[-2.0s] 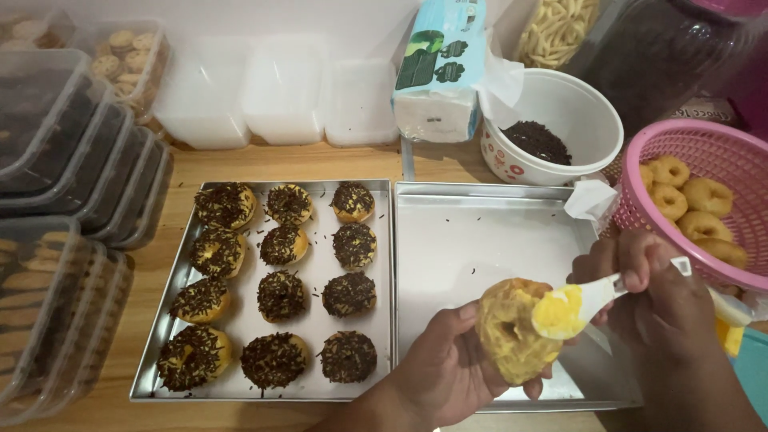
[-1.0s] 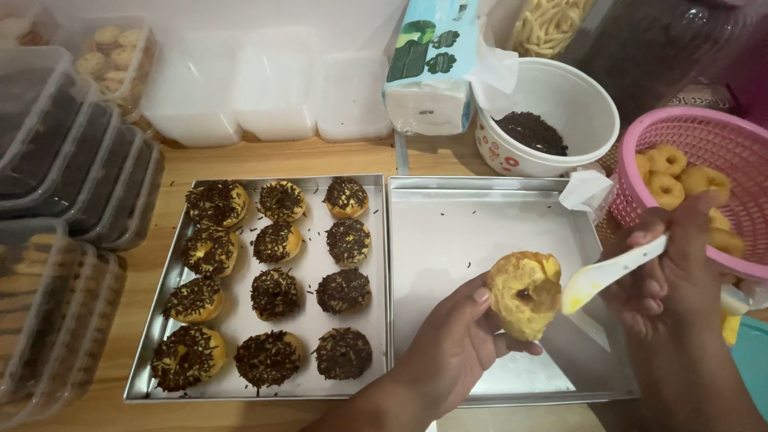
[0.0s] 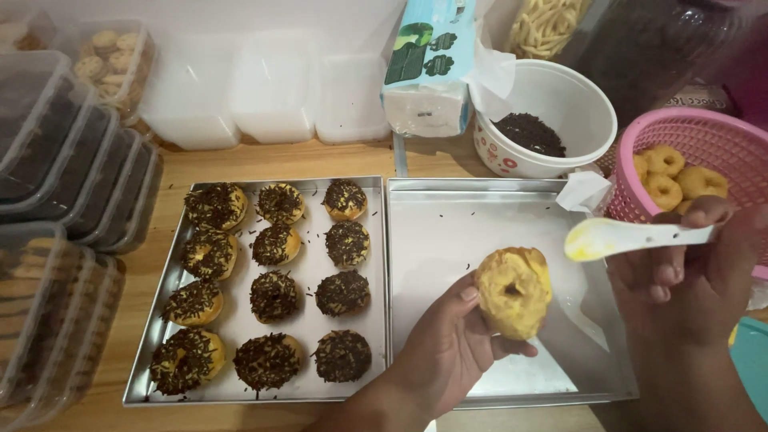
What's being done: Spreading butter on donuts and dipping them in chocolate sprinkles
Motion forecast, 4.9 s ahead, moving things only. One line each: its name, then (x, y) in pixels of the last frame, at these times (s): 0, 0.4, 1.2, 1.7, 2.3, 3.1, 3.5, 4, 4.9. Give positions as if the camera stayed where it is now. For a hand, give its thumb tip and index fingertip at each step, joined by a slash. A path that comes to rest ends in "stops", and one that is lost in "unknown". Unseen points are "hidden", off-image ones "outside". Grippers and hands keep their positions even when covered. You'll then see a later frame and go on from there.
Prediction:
ring donut with butter: (514, 292) (519, 288) (502, 274) (491, 269) (489, 265) (494, 269) (498, 271) (501, 275) (494, 261)
white plastic spoon: (642, 236) (640, 242) (625, 281) (610, 294) (626, 272) (611, 271) (613, 273) (637, 274) (624, 291)
left hand: (480, 291)/(517, 272) (509, 327)/(493, 269) (510, 316)/(482, 264) (499, 307)/(470, 256) (498, 301)/(468, 252) (502, 307)/(475, 254) (507, 310)/(479, 255) (507, 314)/(485, 261) (483, 293)/(470, 257)
right hand: (759, 219)/(695, 226) (749, 246)/(717, 252) (718, 285)/(641, 292) (646, 310)/(598, 292) (692, 284)/(643, 276) (745, 289)/(658, 283) (742, 284)/(661, 283) (728, 260)/(701, 285) (721, 279)/(657, 294)

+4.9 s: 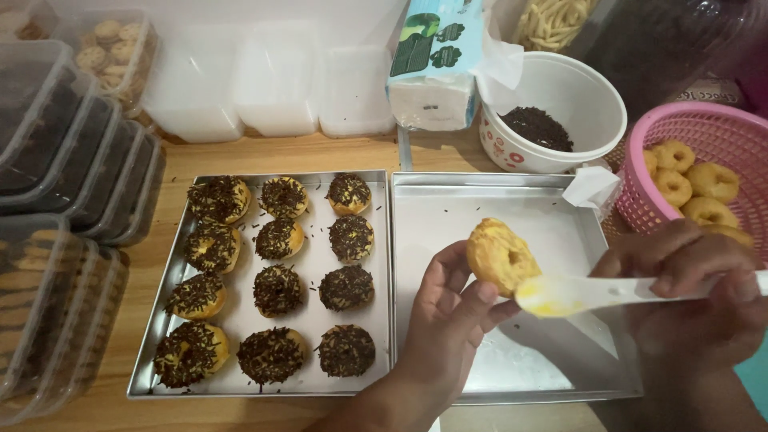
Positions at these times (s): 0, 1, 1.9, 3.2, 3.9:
ring donut with butter: (502, 257) (507, 275) (498, 275) (488, 252) (494, 257)
white plastic spoon: (636, 289) (635, 259) (619, 261) (620, 290) (620, 260)
left hand: (491, 290)/(477, 252) (474, 288)/(498, 251) (464, 284)/(495, 244) (473, 282)/(458, 252) (483, 289)/(462, 258)
right hand: (739, 277)/(670, 293) (764, 283)/(695, 276) (755, 251)/(668, 255) (742, 311)/(658, 292) (738, 253)/(674, 261)

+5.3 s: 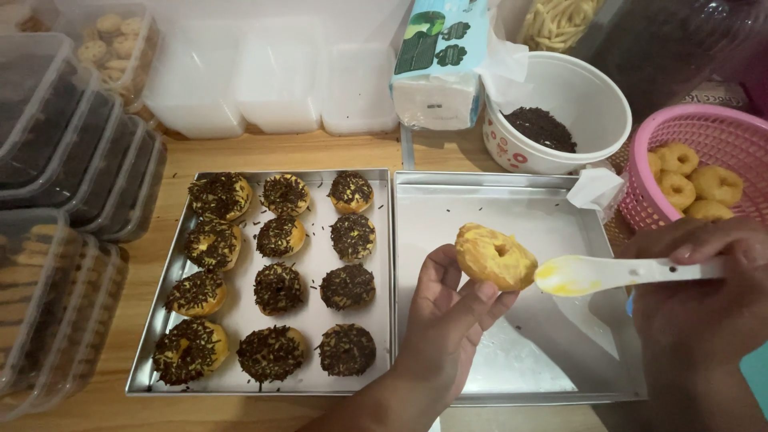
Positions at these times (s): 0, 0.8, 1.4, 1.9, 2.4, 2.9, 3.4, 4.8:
ring donut with butter: (496, 257) (500, 264) (499, 261) (505, 259) (514, 276) (526, 299) (543, 328) (528, 294)
white plastic spoon: (636, 271) (636, 269) (638, 271) (645, 267) (655, 292) (671, 286) (673, 289) (619, 294)
left hand: (488, 288)/(463, 260) (507, 299)/(471, 261) (503, 297)/(466, 258) (486, 289)/(479, 249) (479, 296)/(495, 259) (486, 303)/(528, 268) (499, 318)/(537, 293) (507, 310)/(506, 270)
right hand: (733, 250)/(686, 265) (724, 255)/(679, 268) (730, 259)/(683, 271) (718, 245)/(679, 261) (754, 268)/(695, 281) outside/(724, 262) (763, 229)/(705, 263) (765, 305)/(696, 299)

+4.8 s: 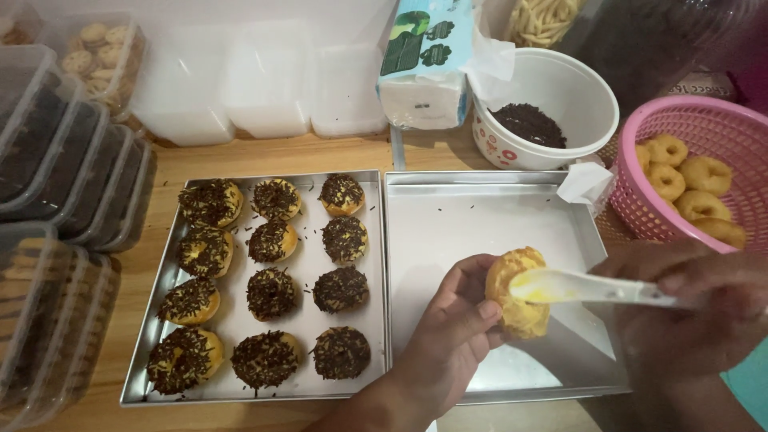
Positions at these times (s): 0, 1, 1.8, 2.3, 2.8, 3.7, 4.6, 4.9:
ring donut with butter: (517, 292) (505, 285) (508, 286) (528, 296) (552, 315) (639, 85) (537, 111) (515, 116)
white plastic spoon: (606, 289) (632, 292) outside (761, 355) (701, 326) stops
left hand: (496, 309)/(496, 268) (471, 293)/(492, 259) (473, 301)/(489, 264) (496, 316)/(506, 270) (514, 330)/(543, 288) (537, 352)/(560, 342) (509, 325)/(534, 328) (507, 328)/(535, 331)
right hand: (748, 296)/(682, 291) (756, 299)/(696, 291) outside outside/(767, 349) outside (609, 123)/(659, 60) (482, 120)/(484, 93) (503, 128)/(500, 105)

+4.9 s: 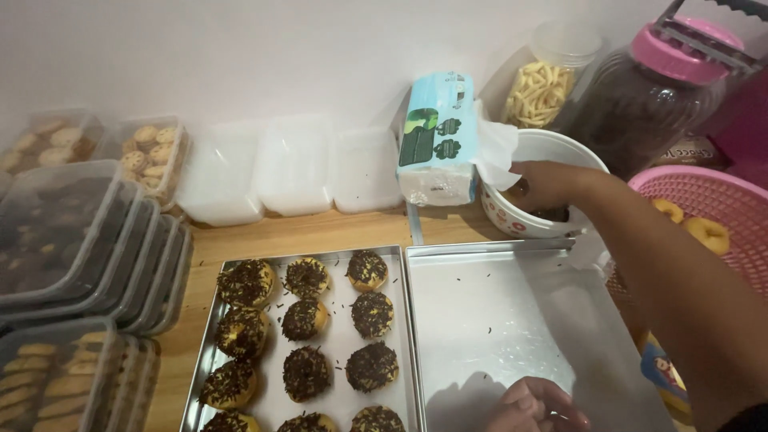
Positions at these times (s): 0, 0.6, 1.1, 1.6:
ring donut with butter: (520, 190) (517, 193) (545, 196) (555, 167)
right hand: (510, 202)/(505, 179) (518, 201)/(504, 176) (558, 216)/(534, 178) (577, 160)/(536, 160)

